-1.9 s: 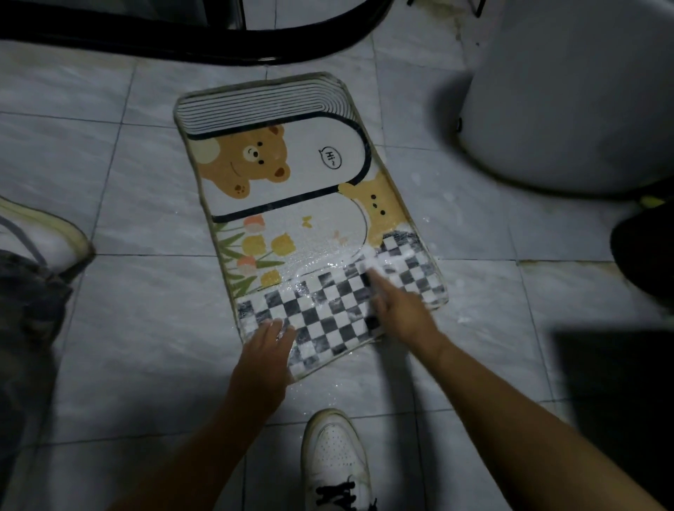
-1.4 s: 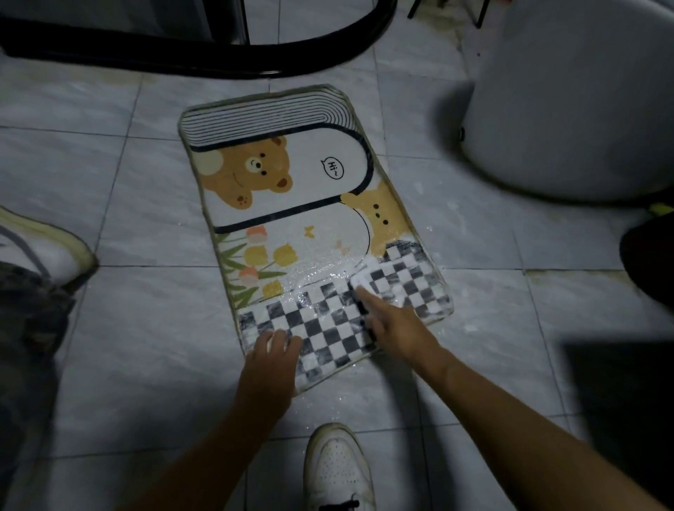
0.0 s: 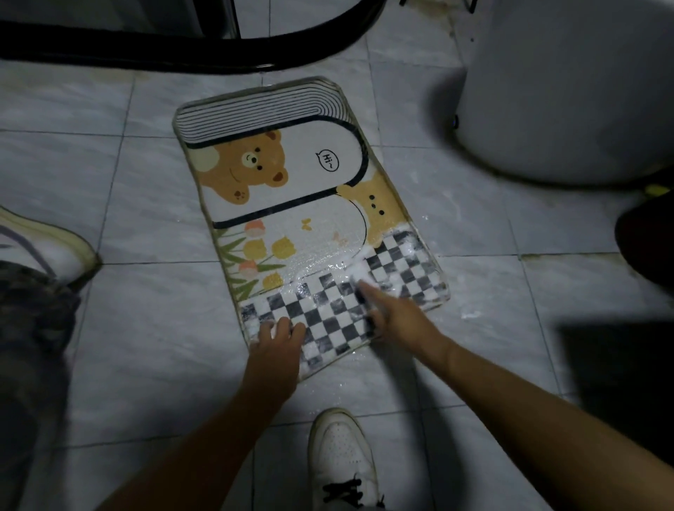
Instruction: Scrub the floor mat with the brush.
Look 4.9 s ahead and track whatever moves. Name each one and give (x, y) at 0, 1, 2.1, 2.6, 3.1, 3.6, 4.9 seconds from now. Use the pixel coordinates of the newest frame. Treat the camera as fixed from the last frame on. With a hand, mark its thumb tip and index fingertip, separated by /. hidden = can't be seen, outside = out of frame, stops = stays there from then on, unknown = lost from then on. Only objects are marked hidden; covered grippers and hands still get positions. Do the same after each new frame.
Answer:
small white scrub brush: (364, 283) (409, 276) (345, 298) (335, 308) (331, 313) (253, 353) (277, 327)
left hand: (300, 366)/(302, 326) (299, 375)/(299, 333) (315, 374)/(299, 339) (282, 426)/(280, 380) (277, 424)/(278, 376) (266, 412)/(280, 373) (272, 430)/(277, 375)
right hand: (370, 306)/(359, 284) (408, 292)/(409, 269) (360, 324)/(351, 291) (344, 329)/(330, 312) (338, 335)/(329, 308) (260, 376)/(253, 357) (295, 348)/(282, 315)

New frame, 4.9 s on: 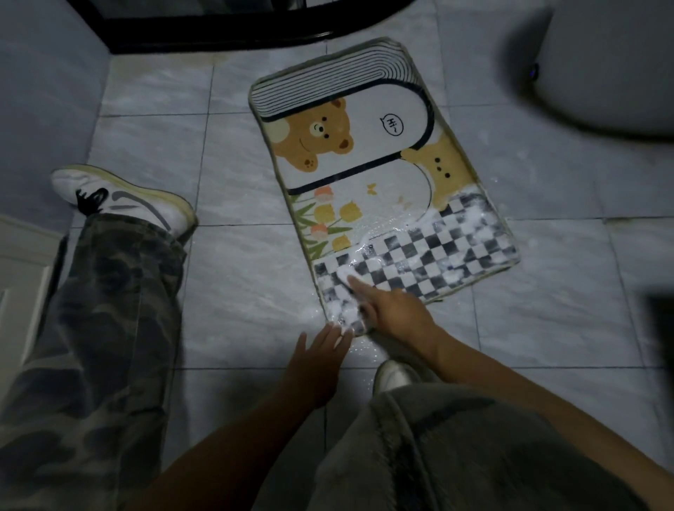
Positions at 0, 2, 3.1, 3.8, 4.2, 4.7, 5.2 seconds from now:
small white scrub brush: (349, 281) (361, 296) (459, 246) (429, 277) (450, 282) (380, 303) (395, 281)
left hand: (343, 372)/(348, 325) (339, 370)/(349, 337) (355, 348)/(347, 305) (364, 348)/(351, 305) (376, 360)/(366, 322) (361, 377)/(361, 340) (367, 360)/(367, 327)
right hand: (365, 301)/(353, 270) (373, 314)/(364, 287) (459, 264)/(460, 240) (427, 298)/(428, 269) (450, 307)/(451, 278) (390, 324)/(385, 294) (394, 306)/(392, 278)

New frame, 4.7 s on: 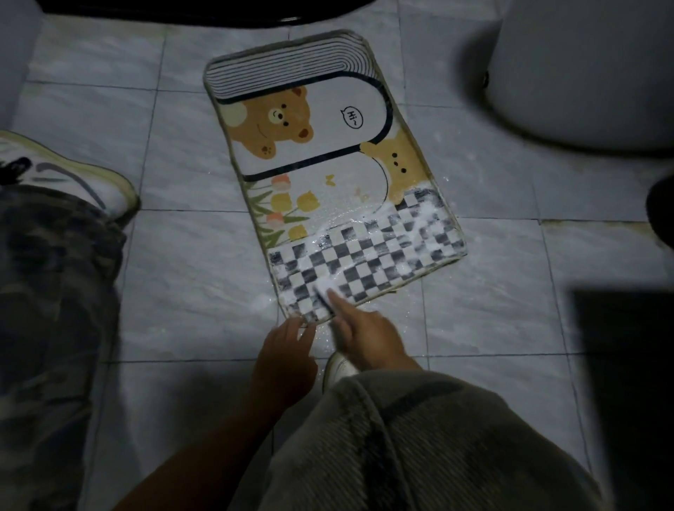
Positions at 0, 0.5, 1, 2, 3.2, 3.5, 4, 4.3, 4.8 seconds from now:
small white scrub brush: (329, 293) (345, 271) (372, 246) (432, 225) (438, 200) (463, 223) (412, 252) (446, 237) (427, 253)
left hand: (309, 368)/(311, 331) (315, 351)/(317, 318) (307, 338)/(316, 321) (333, 319)/(338, 298) (340, 334)/(349, 279) (339, 322)/(346, 280) (349, 296)/(353, 256) stops
right hand: (337, 314)/(334, 285) (343, 296)/(342, 269) (361, 271)/(361, 254) (428, 248)/(432, 224) (440, 214)/(436, 195) (463, 234)/(468, 215) (418, 273)/(417, 247) (442, 253)/(446, 232) (440, 272)/(435, 247)

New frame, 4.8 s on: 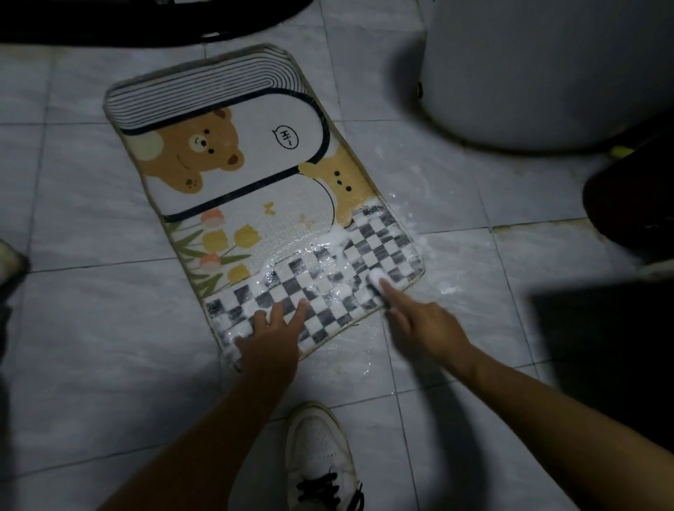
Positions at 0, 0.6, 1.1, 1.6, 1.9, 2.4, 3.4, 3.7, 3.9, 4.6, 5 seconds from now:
small white scrub brush: (380, 282) (375, 275) (331, 282) (384, 228) (353, 239) (396, 242) (370, 276) (380, 249) (399, 224) (369, 228) (366, 235)
left hand: (301, 342)/(300, 294) (301, 341)/(301, 295) (301, 344)/(300, 296) (301, 342)/(301, 295) (302, 341)/(301, 292) (302, 341)/(303, 293) (329, 322)/(326, 297) (349, 313)/(340, 277) (347, 318)/(339, 278) stops
right hand: (397, 302)/(388, 275) (382, 297)/(379, 268) (344, 299)/(337, 273) (385, 242)/(383, 223) (360, 255)/(357, 232) (399, 259)/(399, 235) (375, 292)/(376, 278) (378, 259)/(386, 259) (397, 228)/(407, 229) (369, 231)/(378, 237) (365, 244)/(372, 247)

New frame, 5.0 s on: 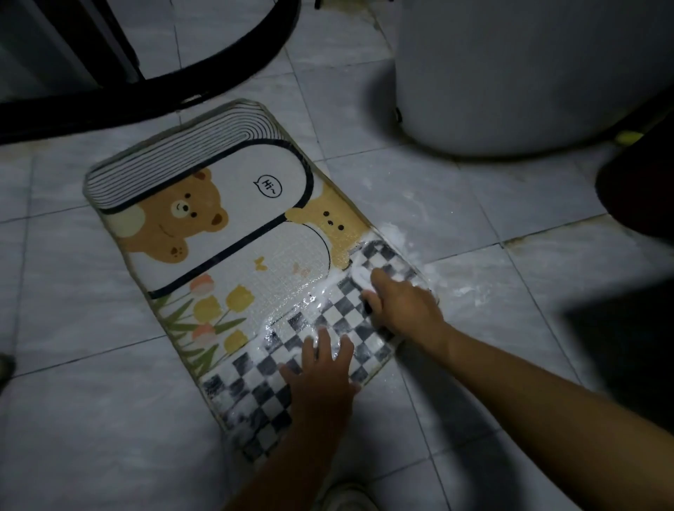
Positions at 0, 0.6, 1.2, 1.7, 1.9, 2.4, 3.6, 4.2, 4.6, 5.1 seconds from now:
small white scrub brush: (365, 278) (397, 299) (421, 295) (394, 329) (415, 300) (350, 372) (395, 347) (420, 314) (367, 362) (308, 427)
left hand: (361, 378)/(346, 330) (362, 381)/(344, 330) (362, 380)/(344, 330) (361, 379)/(343, 329) (362, 379)/(345, 329) (311, 451)/(312, 418) (341, 466)/(329, 413) (317, 479)/(311, 431) (300, 505)/(294, 454) (293, 502)/(292, 441)
right hand: (366, 288)/(374, 290) (395, 308)/(403, 307) (415, 304)/(426, 308) (395, 338)/(403, 334) (407, 307)/(418, 311) (346, 386)/(356, 377) (396, 361)/(406, 358) (410, 318)/(422, 326) (360, 372)/(370, 377) (305, 438)/(317, 426)

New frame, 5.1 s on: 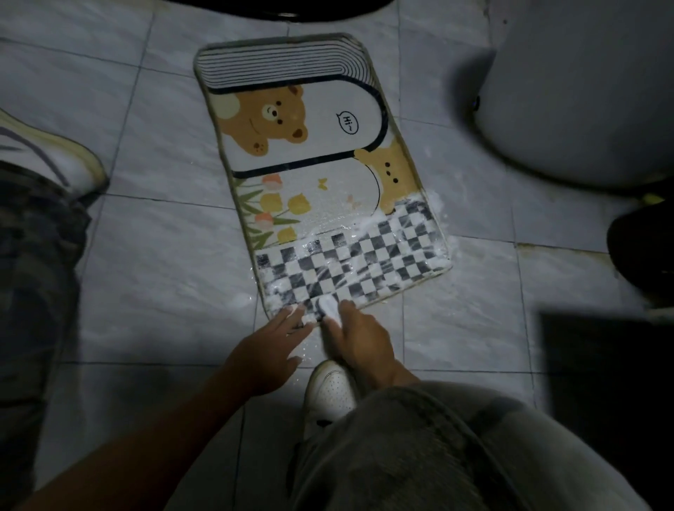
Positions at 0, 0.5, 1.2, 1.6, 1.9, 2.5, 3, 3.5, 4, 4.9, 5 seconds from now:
small white scrub brush: (331, 309) (335, 306) (288, 319) (287, 317) (298, 318) (282, 291) (309, 288) (328, 293) (268, 280) (274, 271) (281, 268)
left hand: (303, 354)/(311, 317) (271, 366)/(277, 336) (275, 365)/(281, 331) (275, 360)/(282, 325) (274, 361)/(282, 324) (275, 361)/(281, 325) (271, 365)/(279, 330) (270, 368)/(278, 335) stops
right hand: (329, 313)/(335, 312) (331, 311)/(337, 310) (287, 328)/(295, 322) (286, 325)/(295, 316) (301, 321)/(308, 309) (280, 299)/(294, 294) (311, 295)/(323, 298) (326, 301)/(339, 306) (264, 286)/(280, 279) (270, 278)/(287, 276) (281, 274)/(298, 274)

